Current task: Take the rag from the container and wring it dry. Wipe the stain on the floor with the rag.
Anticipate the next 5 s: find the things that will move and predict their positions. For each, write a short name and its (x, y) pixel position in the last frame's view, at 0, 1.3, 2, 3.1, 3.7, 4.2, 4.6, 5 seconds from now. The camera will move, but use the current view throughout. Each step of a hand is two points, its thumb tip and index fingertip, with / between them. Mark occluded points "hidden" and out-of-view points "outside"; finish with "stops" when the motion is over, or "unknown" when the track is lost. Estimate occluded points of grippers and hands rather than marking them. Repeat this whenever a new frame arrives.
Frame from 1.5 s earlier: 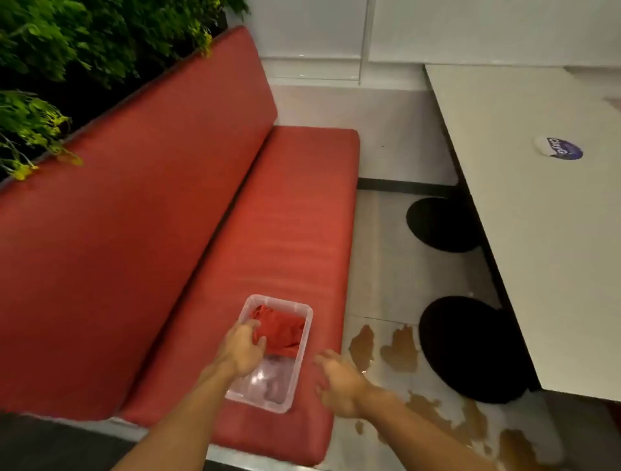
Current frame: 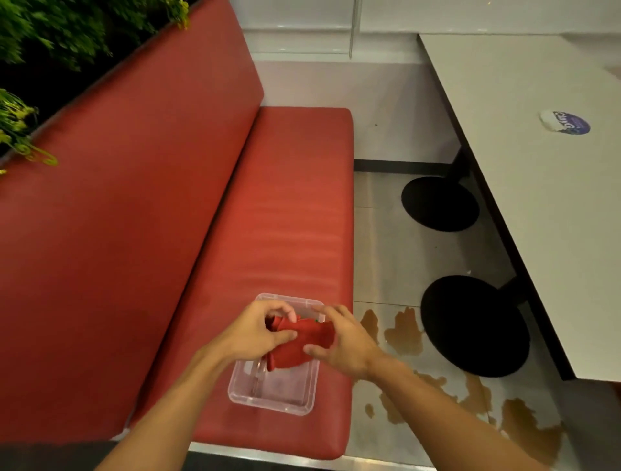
red cloth rag: (299, 341) (499, 381) (439, 371) (410, 316) (406, 308) (395, 320) (397, 307) (398, 311)
left hand: (294, 334)/(295, 325) (452, 331)/(495, 365) (398, 369)/(404, 365) (358, 319)/(354, 313) stops
right hand: (303, 347)/(308, 311) (478, 390)/(467, 362) (437, 361)/(435, 357) (408, 315)/(406, 310) (399, 314)/(402, 305) (398, 326)/(391, 314) (393, 313)/(393, 300) (401, 318)/(395, 304)

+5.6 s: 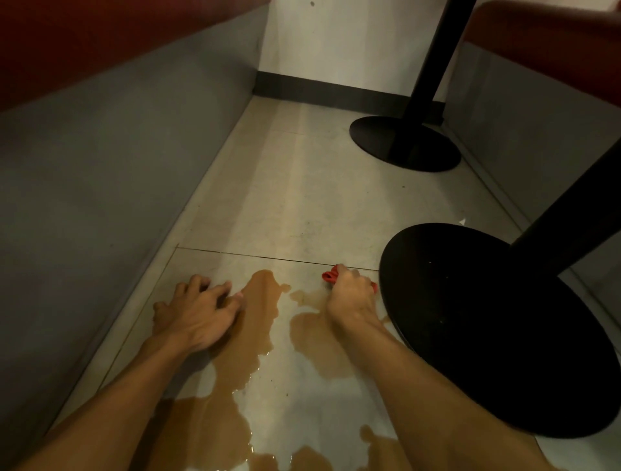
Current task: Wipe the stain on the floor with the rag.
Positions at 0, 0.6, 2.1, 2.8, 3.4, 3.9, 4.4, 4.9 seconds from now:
red cloth rag: (340, 278) (321, 296) (265, 279) (258, 282) (308, 274) (344, 289) (240, 290) (268, 276)
left hand: (240, 292)/(227, 278) (238, 292)/(226, 278) (185, 317)/(184, 292) (191, 316)/(185, 292) (189, 316)/(184, 293) (196, 318)/(185, 293) (196, 318)/(187, 293) (190, 319)/(185, 291)
right hand: (336, 287)/(340, 269) (332, 316)/(317, 273) (270, 295)/(256, 265) (263, 294)/(251, 265) (316, 286)/(304, 257) (325, 305)/(347, 274) (239, 298)/(245, 277) (269, 289)/(263, 275)

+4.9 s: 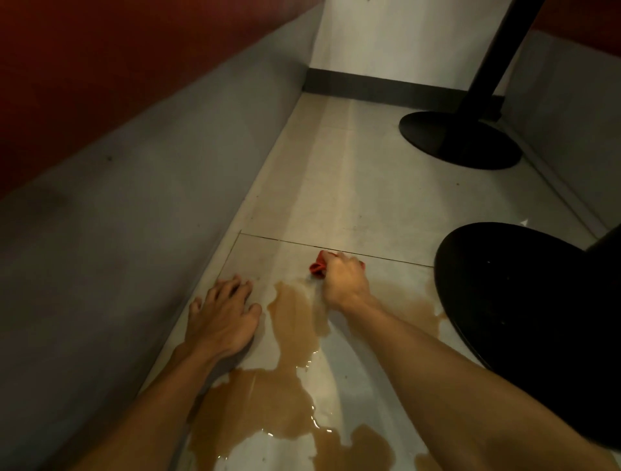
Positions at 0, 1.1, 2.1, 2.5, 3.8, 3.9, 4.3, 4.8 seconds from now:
red cloth rag: (325, 264) (397, 310) (413, 289) (424, 324) (442, 386) (448, 384) (449, 333) (417, 263)
left hand: (255, 298)/(249, 273) (250, 300)/(247, 275) (301, 270)/(293, 261) (304, 274)/(295, 261) (454, 339)/(460, 355) (456, 336)/(462, 353) (476, 311)/(482, 312) (426, 277)/(427, 258)
right hand: (326, 276)/(319, 263) (410, 329)/(390, 293) (414, 312)/(411, 277) (423, 346)/(418, 308) (468, 362)/(453, 358) (480, 356)/(461, 348) (489, 301)/(482, 287) (469, 334)/(467, 303)

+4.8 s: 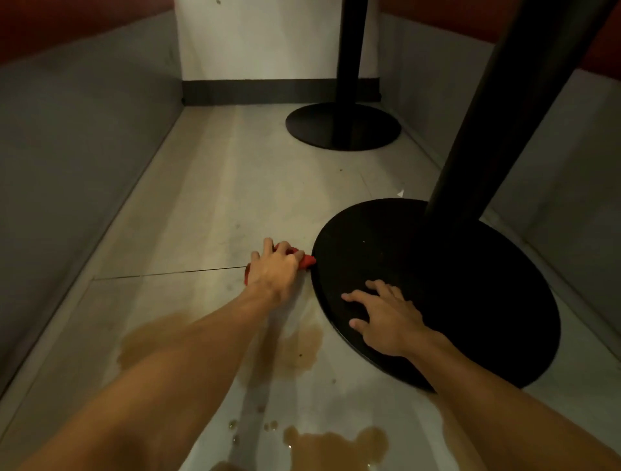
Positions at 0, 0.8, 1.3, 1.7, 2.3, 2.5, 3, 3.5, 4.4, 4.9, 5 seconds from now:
red cloth rag: (291, 261) (281, 284) (293, 317) (289, 310) (196, 251) (209, 274) (258, 284) (105, 341) (77, 353) (234, 259) (229, 280)
left hand: (301, 273)/(302, 253) (291, 298)/(312, 294) (314, 336)/(334, 321) (301, 323)/(327, 310) (198, 253)/(202, 238) (236, 267)/(237, 260) (273, 295)/(282, 274) (130, 352)/(141, 326) (38, 310)/(65, 296) (59, 400)/(62, 367) (59, 399)/(63, 366)
right hand: (347, 320)/(343, 288) (349, 317)/(343, 288) (351, 318)/(344, 287) (351, 319)/(345, 288) (336, 313)/(335, 283) (338, 313)/(335, 283) (339, 312)/(338, 281) (342, 313)/(341, 286) (49, 346)/(66, 328) (232, 277)/(244, 270) (230, 294)/(236, 286)

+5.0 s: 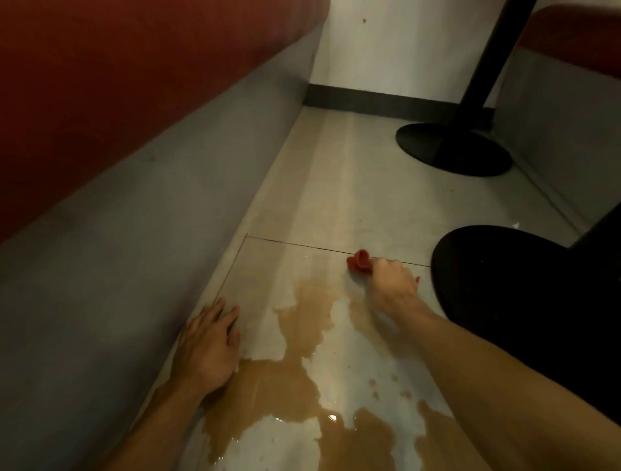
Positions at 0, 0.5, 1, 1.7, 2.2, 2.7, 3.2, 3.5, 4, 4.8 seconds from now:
red cloth rag: (367, 264) (289, 285) (369, 274) (270, 267) (343, 277) (310, 320) (290, 296) (261, 322) (282, 319) (402, 312)
left hand: (237, 320)/(235, 297) (238, 319)/(237, 297) (237, 321)/(237, 298) (235, 321)/(236, 300) (236, 322)/(235, 299) (234, 321)/(232, 296) (211, 335)/(212, 309) (199, 341)/(207, 308) (202, 339)/(210, 312) (215, 337)/(213, 316)
right hand: (368, 276)/(370, 271) (282, 301)/(278, 284) (374, 288)/(368, 270) (269, 282)/(254, 264) (336, 284)/(330, 265) (316, 333)/(295, 314) (285, 312)/(272, 286) (275, 334)/(247, 321) (301, 325)/(272, 321) (407, 330)/(396, 303)

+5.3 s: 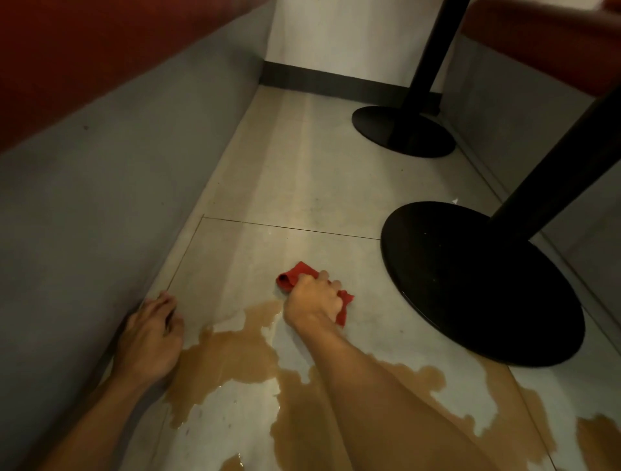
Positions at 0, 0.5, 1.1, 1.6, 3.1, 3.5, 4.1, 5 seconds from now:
red cloth rag: (310, 286) (362, 251) (312, 301) (298, 293) (258, 298) (264, 286) (299, 319) (165, 366)
left hand: (176, 316)/(172, 300) (210, 295)/(205, 281) (207, 292)/(204, 282) (200, 292)/(202, 282) (258, 307)/(270, 287) (266, 299)/(267, 273) (301, 328)/(317, 320) (164, 386)/(162, 360)
right hand: (305, 292)/(306, 283) (358, 268)/(357, 247) (304, 306)/(304, 295) (305, 308)/(290, 289) (336, 314)/(322, 305) (333, 321)/(321, 304) (352, 325)/(326, 302) (298, 342)/(280, 329)

